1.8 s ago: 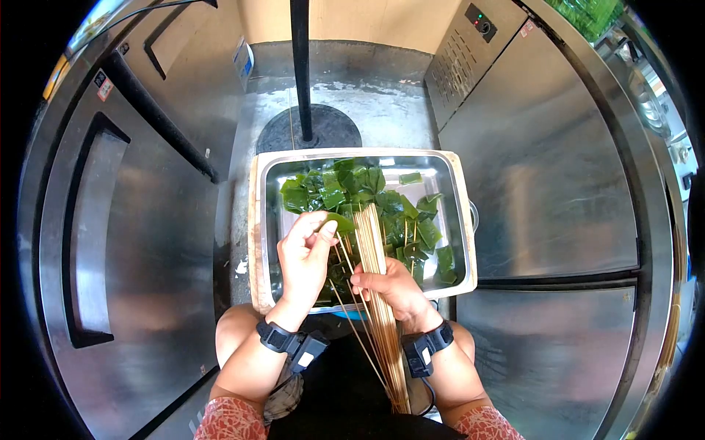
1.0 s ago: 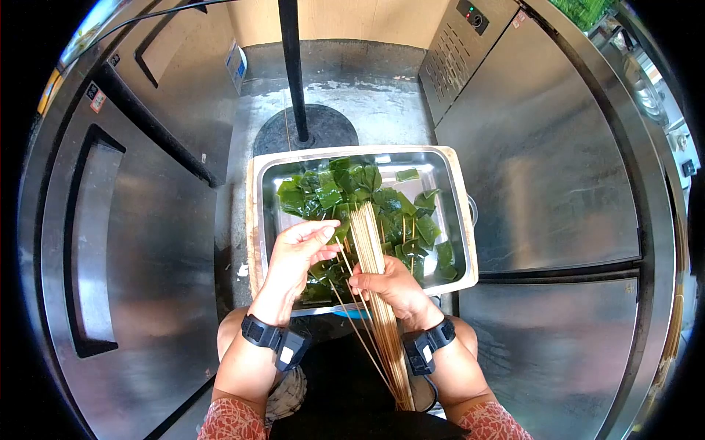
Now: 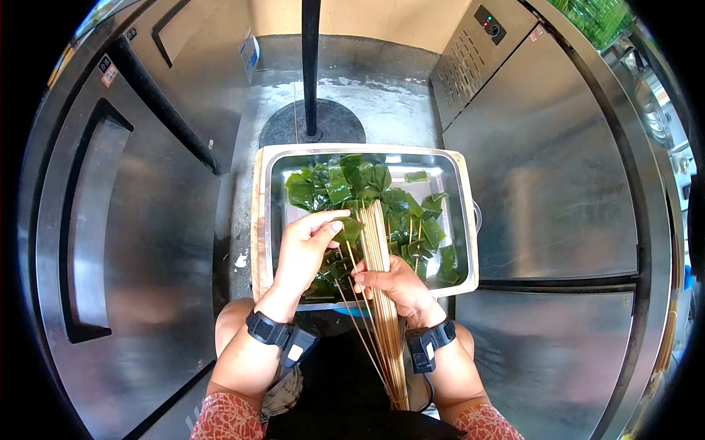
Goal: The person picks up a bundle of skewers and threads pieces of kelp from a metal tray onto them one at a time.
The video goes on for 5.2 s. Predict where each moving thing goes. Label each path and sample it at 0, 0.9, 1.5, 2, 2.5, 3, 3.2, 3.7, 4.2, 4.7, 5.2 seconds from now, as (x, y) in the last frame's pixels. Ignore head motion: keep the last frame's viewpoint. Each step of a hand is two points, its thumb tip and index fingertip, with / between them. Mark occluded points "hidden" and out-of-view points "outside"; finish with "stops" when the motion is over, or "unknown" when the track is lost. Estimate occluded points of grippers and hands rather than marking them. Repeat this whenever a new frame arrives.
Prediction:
bundle of bamboo skewers: (383, 301) (400, 302) (392, 309) (386, 305) (388, 303) (383, 303) stops
green kelp piece: (348, 230) (362, 259) hidden hidden hidden hidden hidden hidden hidden hidden hidden
green kelp piece: hidden (294, 268) (308, 244) (322, 219) (331, 208) (333, 210) (334, 215) (333, 219) (341, 228) stops
left hand: (341, 225)/(347, 213) (358, 256)/(359, 255) (300, 270)/(304, 254) (316, 218)/(311, 209) (329, 210)/(326, 202) (333, 213)/(329, 198) (337, 222)/(337, 207) (329, 214)/(326, 195) (333, 219)/(339, 212) (339, 230)/(346, 222) (335, 228)/(335, 213)
right hand: (357, 277)/(357, 269) (388, 278)/(377, 282) (374, 279)/(369, 277) (366, 275)/(364, 270) (362, 275)/(363, 269) (357, 274)/(360, 268) (358, 273)/(359, 268) (354, 276)/(356, 271) stops

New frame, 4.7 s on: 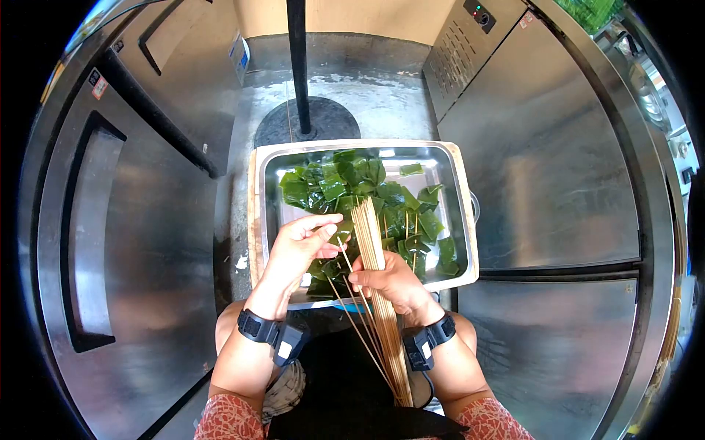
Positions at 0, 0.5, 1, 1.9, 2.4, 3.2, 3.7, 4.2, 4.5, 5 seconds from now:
green kelp piece: (342, 231) (336, 229) (344, 233) (356, 260) hidden hidden hidden hidden hidden hidden
green kelp piece: hidden hidden hidden hidden hidden hidden (313, 219) (324, 220) (314, 202) (330, 207)
left hand: (333, 227)/(340, 219) (329, 225)/(329, 210) (335, 227)/(339, 221) (350, 253)/(353, 248) (315, 242)/(316, 236) (328, 306)/(321, 289) (311, 224)/(310, 220) (312, 221)/(310, 215) (314, 211)/(317, 207) (327, 212)/(331, 205)
right hand: (351, 276)/(354, 271) (350, 275)/(353, 269) (352, 272)/(356, 267) (362, 272)/(365, 259) (371, 278)/(362, 275) (369, 275)/(365, 268) (367, 274)/(361, 262) (365, 274)/(363, 263) (364, 273)/(360, 266) (358, 273)/(357, 269)

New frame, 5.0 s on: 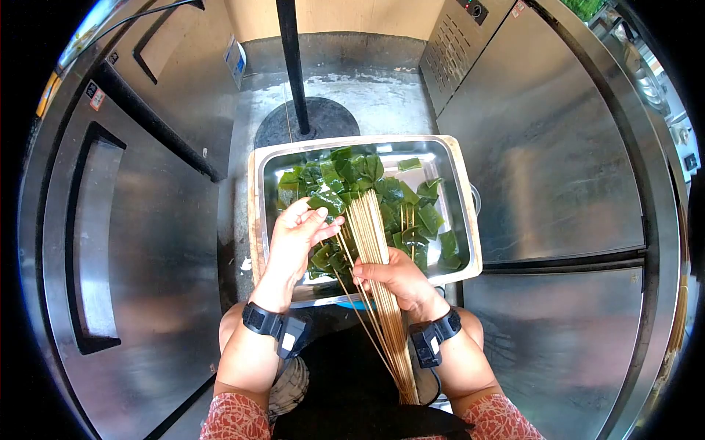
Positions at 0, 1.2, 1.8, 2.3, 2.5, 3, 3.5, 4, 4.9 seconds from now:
green kelp piece: (326, 205) (324, 213) (337, 224) (336, 226) (335, 226) (336, 229) (338, 228) (344, 236) hidden
green kelp piece: hidden (285, 196) (285, 196) (285, 196) (285, 196) (285, 196) (285, 196) (285, 196) (297, 204)
left hand: (323, 210)/(328, 202) (325, 215)/(319, 214) (334, 226)/(336, 220) (331, 218)/(332, 215) (330, 217)/(332, 217) (331, 216)/(331, 214) (330, 220)/(334, 211) (336, 229)/(342, 223) (305, 209)/(297, 185)

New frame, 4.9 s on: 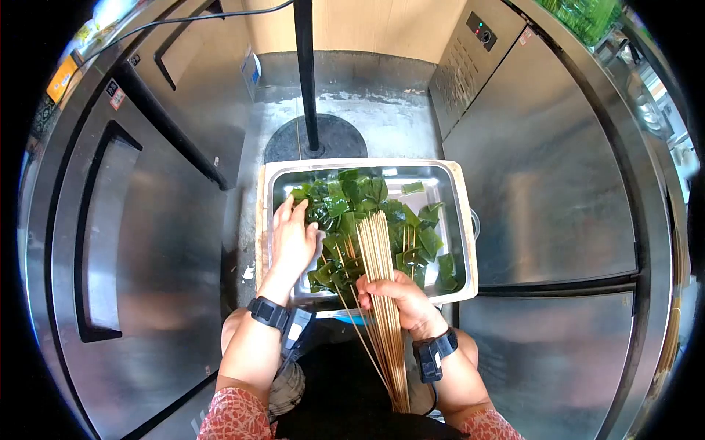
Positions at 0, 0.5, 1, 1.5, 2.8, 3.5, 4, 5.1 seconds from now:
green kelp piece: (304, 221) (309, 225) (319, 214) (322, 219) (325, 230) (333, 238) (347, 256) (333, 240)
left hand: (311, 226)/(305, 202) (302, 235)/(304, 223) (315, 222)/(317, 213) (321, 226)/(325, 211) (319, 224)/(324, 217) (326, 231)/(335, 229) (341, 250)/(347, 240) (325, 235)/(332, 230)
right hand: (369, 285)/(361, 287) (363, 287)/(362, 282) (352, 286)/(353, 280) (348, 284)/(349, 281) (346, 287)/(348, 282) unknown

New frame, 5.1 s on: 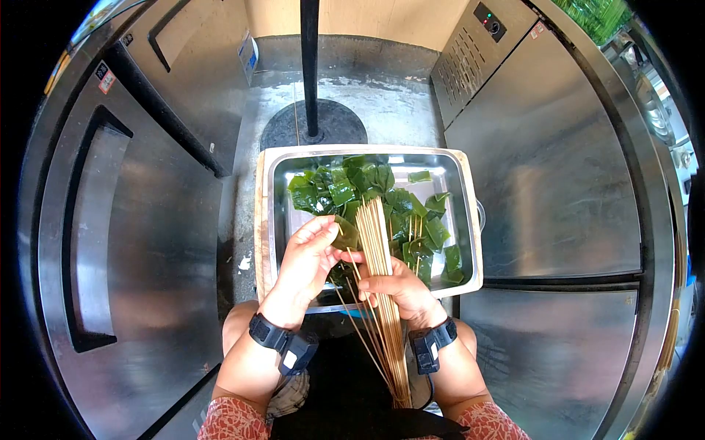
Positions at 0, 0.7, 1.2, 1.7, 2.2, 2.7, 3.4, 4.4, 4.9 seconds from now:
bundle of bamboo skewers: (386, 299) (386, 300) (396, 298) (403, 299) (399, 306) (399, 305) (391, 303) stops
green kelp piece: (345, 233) (352, 237) (374, 263) (370, 259) hidden hidden hidden hidden hidden
green kelp piece: hidden hidden hidden hidden hidden (337, 224) (337, 209) (345, 224) (351, 235)
left hand: (333, 226)/(340, 221) (340, 229)/(340, 225) (363, 256)/(362, 248) (367, 250)/(366, 249) (322, 240)/(318, 225) (334, 234)/(326, 226) (335, 212)/(333, 195) (341, 216)/(344, 207) (347, 226)/(351, 224)
right hand: (361, 284)/(349, 257) (361, 282)/(360, 271) (371, 275)/(371, 261) (396, 288)/(384, 286) (387, 284)/(377, 283) (382, 279)/(377, 278) (368, 279)/(366, 276) (362, 282)/(364, 278) (361, 282)/(364, 278)

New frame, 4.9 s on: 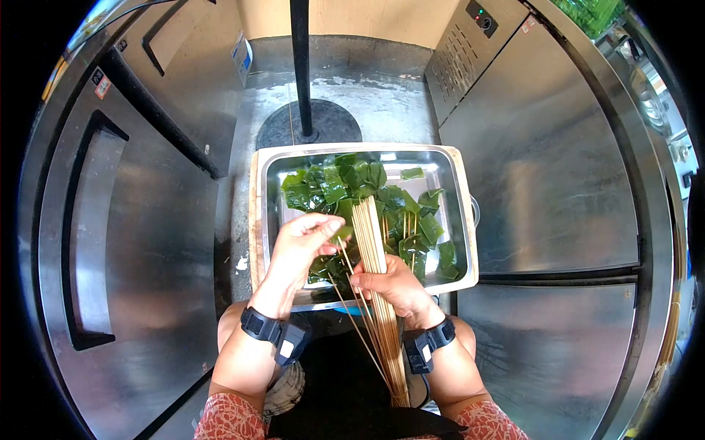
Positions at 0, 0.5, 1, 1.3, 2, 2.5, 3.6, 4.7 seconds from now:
bundle of bamboo skewers: (380, 299) (382, 297) (379, 297) (381, 297) (405, 296) (394, 302) (382, 297) (380, 298)
green kelp piece: (342, 232) (348, 243) (341, 235) (347, 238) (365, 251) hidden hidden hidden
left hand: (337, 223)/(342, 221) (337, 228)/(348, 219) (327, 220)/(332, 214) (337, 227)/(340, 220) (356, 248)/(352, 242) (328, 215)/(325, 205) (327, 209)/(328, 200) (331, 213)/(331, 195)
right hand: (353, 278)/(356, 274) (357, 278)/(354, 266) (354, 277)/(350, 264) (358, 277)/(356, 267) (398, 276)/(392, 278) (383, 276)/(372, 280) (359, 273)/(358, 264) (356, 275)/(356, 269)

